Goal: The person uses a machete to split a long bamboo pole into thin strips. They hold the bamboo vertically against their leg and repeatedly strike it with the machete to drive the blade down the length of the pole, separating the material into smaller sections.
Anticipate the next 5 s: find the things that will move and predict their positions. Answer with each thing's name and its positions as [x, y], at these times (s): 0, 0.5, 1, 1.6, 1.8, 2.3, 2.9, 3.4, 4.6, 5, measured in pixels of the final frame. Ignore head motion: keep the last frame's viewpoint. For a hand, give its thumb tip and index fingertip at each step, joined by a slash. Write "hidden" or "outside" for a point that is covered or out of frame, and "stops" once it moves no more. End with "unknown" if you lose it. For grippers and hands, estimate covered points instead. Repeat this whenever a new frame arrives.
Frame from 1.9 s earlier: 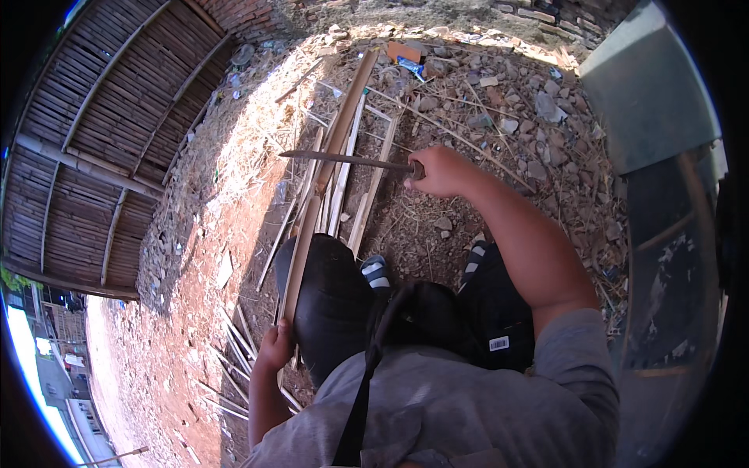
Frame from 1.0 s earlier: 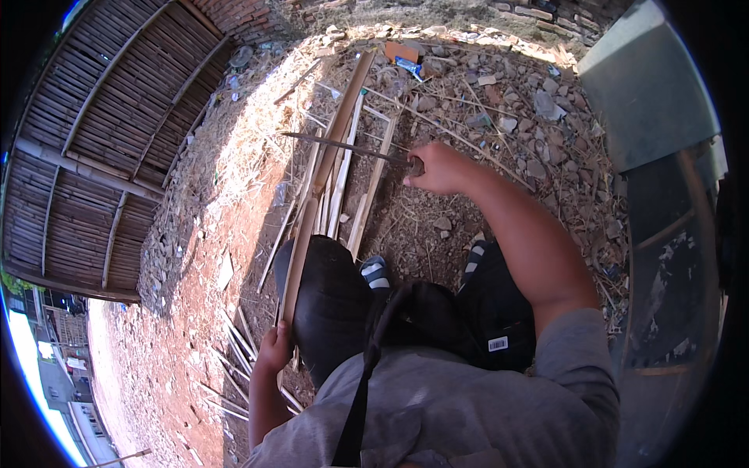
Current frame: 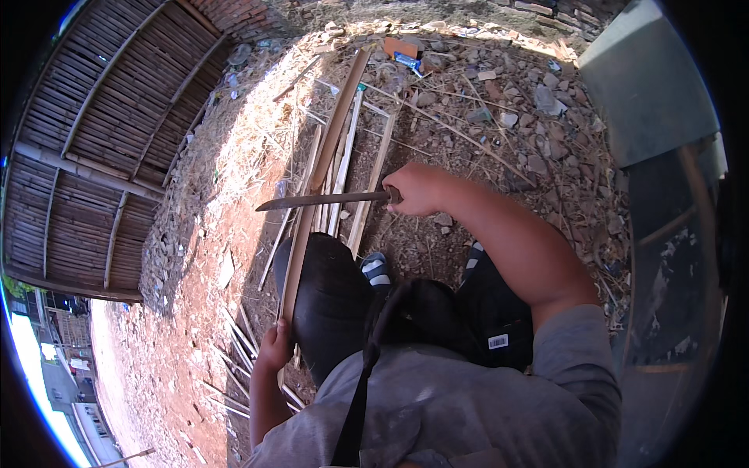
machete: [331, 198] [351, 147] [331, 193] [332, 192] [331, 192] [339, 189] [341, 179] [348, 156] [341, 191] [357, 158]
long bamboo strip: [312, 192] [315, 190] [311, 191] [312, 192] [308, 192] [311, 192] [314, 196] [319, 195] [329, 193] [328, 193]
right hand: [392, 209]/[397, 197] [407, 180]/[414, 165] [392, 206]/[398, 193] [393, 206]/[401, 194] [392, 206]/[400, 196] [397, 198]/[405, 186] [408, 191]/[407, 184] [406, 181]/[412, 172] [407, 198]/[408, 190] [412, 180]/[417, 167]

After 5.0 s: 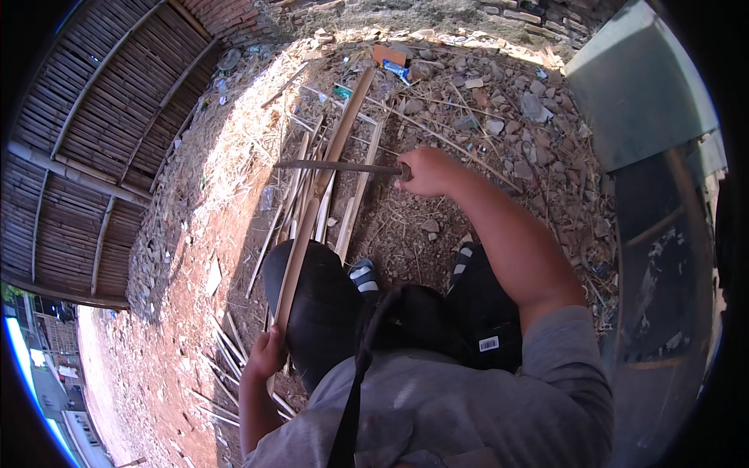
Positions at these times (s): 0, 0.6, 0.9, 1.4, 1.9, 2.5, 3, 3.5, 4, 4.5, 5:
machete: [344, 166] [339, 169] [330, 182] [337, 176] [320, 201] [332, 175] [329, 189] [334, 187] [334, 180] [320, 214] [316, 231]
right hand: [398, 188]/[403, 175] [397, 188]/[402, 178] [391, 200]/[394, 189] [396, 190]/[403, 181] [381, 211]/[388, 199] [391, 194]/[398, 185] [388, 201]/[396, 192] [394, 195]/[399, 188] [393, 193]/[398, 187] [388, 206]/[388, 199] [382, 219]/[381, 213]

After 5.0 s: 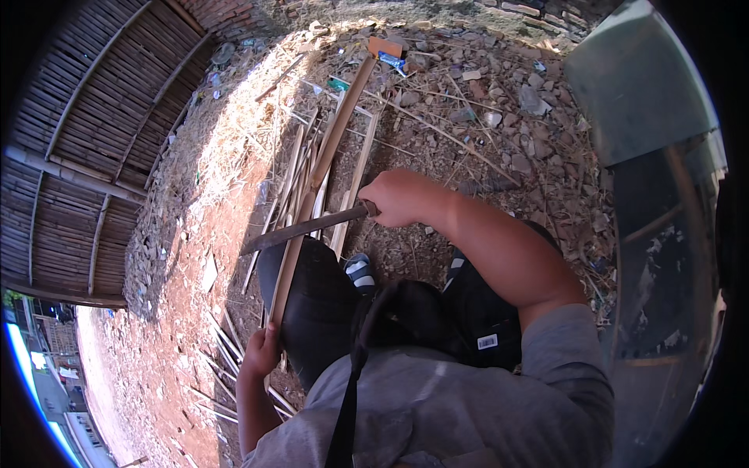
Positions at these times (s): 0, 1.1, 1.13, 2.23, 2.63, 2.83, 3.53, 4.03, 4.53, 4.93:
machete: [311, 226] [329, 190] [329, 190] [318, 190] [318, 190] [317, 190] [322, 182] [325, 169] [331, 159] [344, 141]
right hand: [380, 213]/[379, 207] [393, 193]/[397, 186] [393, 193]/[398, 186] [381, 201]/[388, 193] [382, 201]/[389, 193] [380, 202]/[388, 194] [388, 193]/[390, 188] [391, 186]/[393, 180] [399, 176]/[398, 171] [405, 166]/[408, 159]

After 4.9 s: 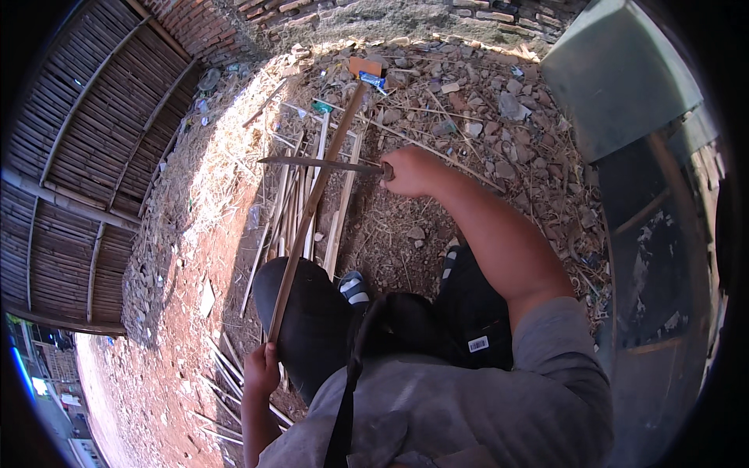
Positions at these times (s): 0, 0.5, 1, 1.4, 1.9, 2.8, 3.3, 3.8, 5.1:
machete: [328, 164] [328, 156] [331, 146] [317, 173] [320, 173] [307, 242] [308, 239] [305, 219] [310, 206]
right hand: [387, 184]/[390, 177] [386, 184]/[388, 178] [384, 180]/[389, 170] [379, 193]/[380, 184] [381, 194]/[387, 184] [370, 225]/[372, 213] [369, 227]/[372, 216] [368, 219]/[370, 206] [381, 211]/[378, 202]

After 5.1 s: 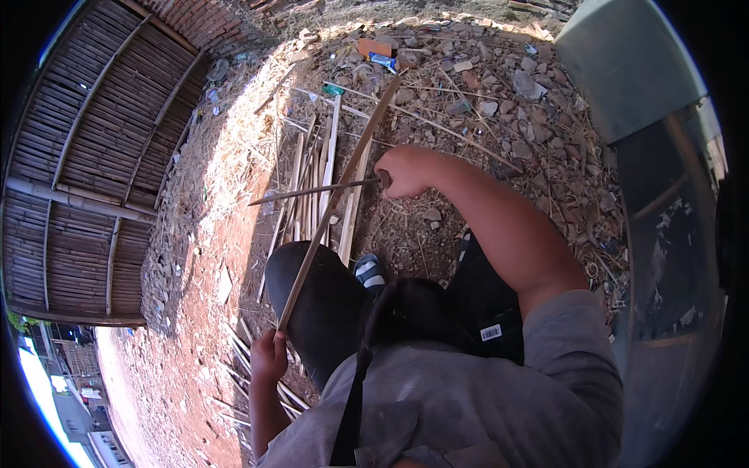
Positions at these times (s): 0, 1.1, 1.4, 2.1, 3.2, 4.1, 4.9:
machete: [322, 188] [319, 212] [334, 154] [317, 214] [316, 218] [351, 124] [348, 111]
right hand: [394, 192]/[391, 183] [389, 200]/[387, 190] [402, 177]/[400, 169] [387, 206]/[388, 192] [388, 211]/[381, 191] [406, 159]/[410, 152] [402, 154]/[410, 143]

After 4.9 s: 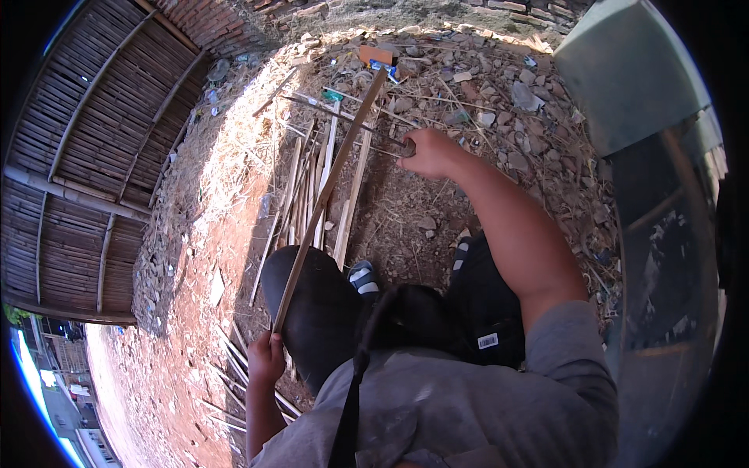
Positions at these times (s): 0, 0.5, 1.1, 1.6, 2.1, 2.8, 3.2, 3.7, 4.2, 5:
machete: [349, 118] [329, 162] [312, 207] [317, 179] [335, 145] [332, 174] [315, 218] [316, 201] [326, 191] [329, 195]
long bamboo strip: [322, 202] [318, 202] [314, 199] [312, 199] [315, 200] [301, 198] [293, 196] [286, 196] [283, 194] [262, 196]
right hand: [401, 163]/[409, 153] [394, 179]/[399, 171] [384, 198]/[384, 192] [381, 193]/[385, 181] [395, 171]/[402, 163] [391, 186]/[398, 178] [383, 205]/[382, 198] [380, 203]/[384, 196] [391, 193]/[394, 187] [392, 197]/[394, 192]

